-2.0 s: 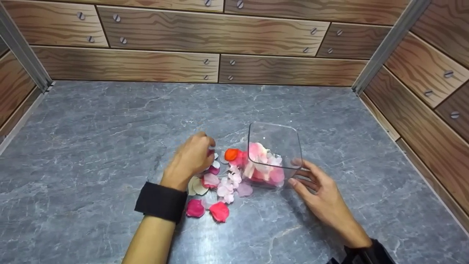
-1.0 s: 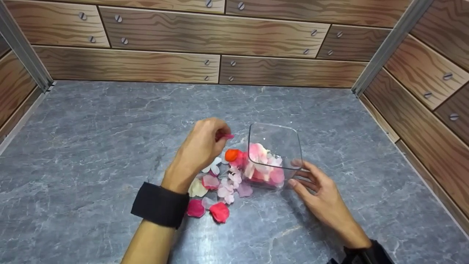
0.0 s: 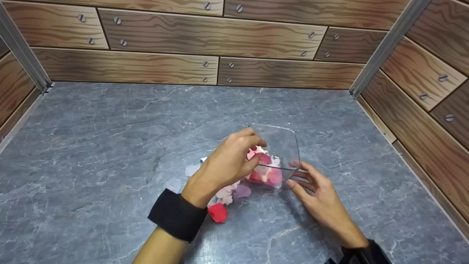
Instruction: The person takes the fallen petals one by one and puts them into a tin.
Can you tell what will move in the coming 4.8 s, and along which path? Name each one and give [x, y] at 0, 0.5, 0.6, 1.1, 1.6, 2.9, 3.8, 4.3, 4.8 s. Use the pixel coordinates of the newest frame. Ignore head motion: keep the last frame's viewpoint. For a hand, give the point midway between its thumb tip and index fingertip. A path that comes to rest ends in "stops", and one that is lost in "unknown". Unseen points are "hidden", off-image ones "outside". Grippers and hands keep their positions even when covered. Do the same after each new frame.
small white flower: [213, 167] [213, 167] [213, 167] [215, 165] [213, 163] [249, 129] [270, 160] stops
left hand: [268, 154] [235, 145] [229, 150] [221, 168] [219, 159] [253, 138] [252, 143] [241, 164] [234, 167]

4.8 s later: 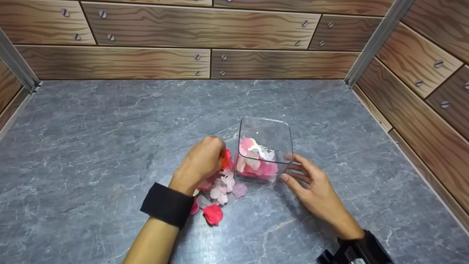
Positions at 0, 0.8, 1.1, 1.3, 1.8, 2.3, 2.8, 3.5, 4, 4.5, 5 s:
orange petal: [224, 159] [212, 152] [211, 147] [210, 145] [217, 142] [220, 139] [230, 137] [259, 155] [262, 167] stops
left hand: [228, 162] [220, 152] [219, 149] [218, 146] [227, 137] [234, 135] [243, 134] [267, 150] [223, 146] [205, 169] [202, 164]

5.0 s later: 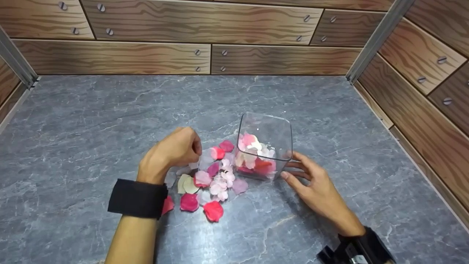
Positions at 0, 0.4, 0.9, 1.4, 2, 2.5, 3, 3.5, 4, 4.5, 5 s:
translucent white petal: [196, 162] [219, 138] [254, 139] hidden hidden hidden hidden hidden hidden hidden hidden
pale pink petal: [213, 153] [213, 153] hidden hidden [211, 150] [211, 151] [245, 125] [256, 143] [258, 150] stops
left hand: [202, 160] [225, 139] [258, 140] [245, 133] [220, 154] [217, 152] [246, 130] [260, 144] [234, 143] [214, 165] [215, 167]

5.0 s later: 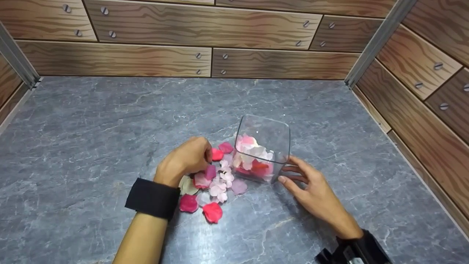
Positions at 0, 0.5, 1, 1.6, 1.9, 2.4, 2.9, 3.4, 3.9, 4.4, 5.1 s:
translucent pale petal: [210, 165] [216, 142] [251, 141] hidden hidden hidden hidden hidden hidden hidden hidden
bright red petal: [217, 155] [217, 155] [217, 155] [217, 155] [217, 155] [217, 155] [214, 153] [223, 134] [254, 143] [259, 166] [259, 166]
left hand: [214, 169] [223, 145] [254, 143] [252, 137] [234, 138] [224, 158] [220, 159] [232, 139] [259, 146] [259, 147] [232, 152]

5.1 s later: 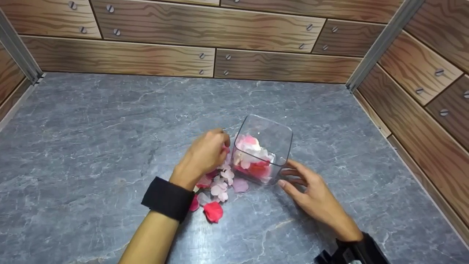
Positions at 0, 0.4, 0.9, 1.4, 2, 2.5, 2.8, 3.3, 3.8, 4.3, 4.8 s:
deep pink petal: [226, 150] [224, 155] [219, 145] [256, 138] [250, 141] hidden hidden hidden hidden hidden hidden
pale pink blossom: [226, 172] [226, 172] [226, 172] [226, 172] [226, 172] [226, 172] [229, 180] [227, 179] [231, 182] [228, 167] [227, 163]
round mauve petal: [240, 186] [240, 186] [240, 186] [240, 186] [240, 186] [240, 186] [240, 186] [240, 186] [233, 199] [217, 186] [217, 186]
left hand: [233, 153] [228, 160] [227, 148] [260, 144] [251, 143] [233, 173] [228, 183] [223, 179] [227, 185] [225, 171] [229, 162]

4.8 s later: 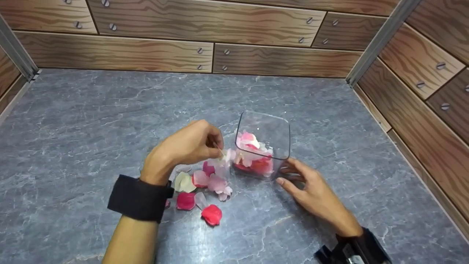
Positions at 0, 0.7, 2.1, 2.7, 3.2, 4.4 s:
pale pink blossom: [226, 160] [250, 134] [271, 150] [271, 150] [271, 150] [276, 150]
translucent lilac petal: hidden hidden [184, 168] [186, 167] [211, 136] hidden
left hand: [228, 158] [250, 136] [217, 138] [193, 169] [219, 144] [259, 132]
right hand: [284, 172] [284, 173] [282, 173] [282, 174] [287, 168] [288, 162]

